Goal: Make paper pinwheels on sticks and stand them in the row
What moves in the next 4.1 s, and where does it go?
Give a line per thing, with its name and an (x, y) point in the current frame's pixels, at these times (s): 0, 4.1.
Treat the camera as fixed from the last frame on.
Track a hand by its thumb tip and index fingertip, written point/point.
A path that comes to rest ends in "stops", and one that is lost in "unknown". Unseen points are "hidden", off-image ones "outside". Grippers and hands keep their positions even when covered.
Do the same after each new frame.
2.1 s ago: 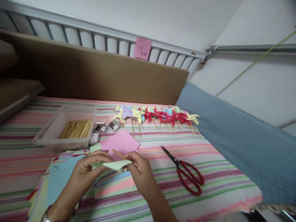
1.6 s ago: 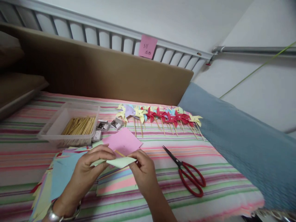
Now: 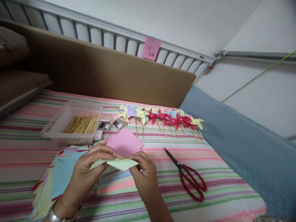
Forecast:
light green paper pinwheel on a wooden stick: (121, 163) (133, 125)
right hand: (129, 162)/(125, 161) (141, 153)/(141, 156)

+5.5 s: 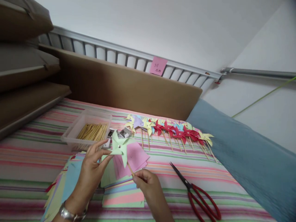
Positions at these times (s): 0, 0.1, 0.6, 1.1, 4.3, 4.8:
light green paper pinwheel on a wooden stick: (120, 147) (120, 146) (123, 159) (122, 157) (205, 136) (205, 138)
left hand: (113, 154)/(113, 153) (114, 155)/(114, 153) (113, 160)/(114, 147) (119, 163)/(119, 165) unknown
right hand: (134, 176)/(134, 181) (135, 175)/(136, 179) (146, 176)/(147, 181) (145, 176)/(144, 179) (210, 154)/(211, 153) (217, 158)/(217, 157)

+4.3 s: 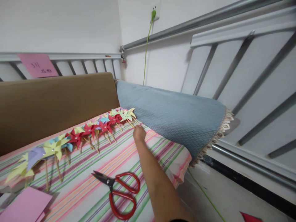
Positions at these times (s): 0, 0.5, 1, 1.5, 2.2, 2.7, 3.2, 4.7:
right hand: (134, 128)/(135, 127) (136, 129)/(137, 128) (110, 167)/(113, 160) outside outside outside outside unknown

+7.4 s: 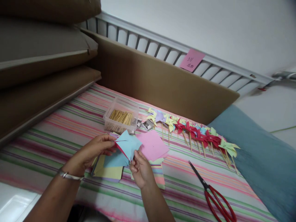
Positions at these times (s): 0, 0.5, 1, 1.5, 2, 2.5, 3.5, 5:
light blue paper square with diagonal slits: (128, 145) (127, 145) (125, 146) (125, 146) (125, 145) (137, 150) (148, 150) (119, 125)
red paper square with diagonal slits: (121, 150) (120, 152) (118, 154) (118, 153) (116, 140) (126, 151) (125, 154) (125, 154)
left hand: (118, 143)/(118, 142) (119, 145)/(118, 143) (117, 147)/(121, 142) (120, 145)/(121, 140) (124, 145)/(123, 137) (131, 149)/(130, 142) (151, 150)/(147, 146) (118, 124)/(116, 120)
right hand: (134, 150)/(135, 153) (132, 151)/(134, 154) (132, 150)/(133, 153) (131, 151)/(132, 154) (134, 152)/(138, 144) (139, 150)/(136, 156) (159, 160)/(155, 157) unknown

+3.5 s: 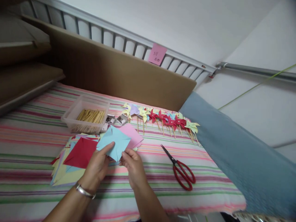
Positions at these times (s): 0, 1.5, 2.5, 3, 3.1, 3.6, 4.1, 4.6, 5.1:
light blue paper square with diagonal slits: (114, 143) (72, 123) (98, 125) (95, 125) (95, 125) (96, 126) (90, 124) (112, 146) (118, 139)
red-handled scissors: (178, 166) hidden (111, 163) (107, 163) (107, 162) (108, 163) (109, 164) (134, 149) (133, 149)
left hand: (116, 143)/(114, 140) (69, 122)/(71, 119) (98, 124)/(98, 120) (95, 125)/(95, 125) (95, 125)/(95, 125) (96, 125)/(96, 124) (90, 123)/(89, 121) (114, 142)/(117, 137) (118, 139)/(120, 136)

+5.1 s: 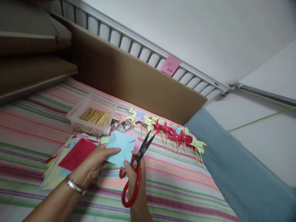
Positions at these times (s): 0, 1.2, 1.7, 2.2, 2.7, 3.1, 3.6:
light blue paper square with diagonal slits: (121, 148) (101, 139) (100, 138) (116, 162) (132, 157) (109, 141) (97, 140)
red-handled scissors: (137, 163) (116, 183) (117, 184) (145, 165) (151, 164) (134, 172) (115, 184)
left hand: (122, 149)/(123, 145) (103, 141)/(104, 137) (102, 139)/(102, 136) (118, 160)/(120, 158) (129, 152)/(129, 152) (112, 141)/(110, 138) (100, 141)/(99, 140)
right hand: (128, 161)/(133, 154) (104, 185)/(105, 184) (106, 189)/(107, 187) (134, 166)/(138, 155) (143, 161)/(147, 155) (124, 168)/(125, 159) (105, 186)/(104, 184)

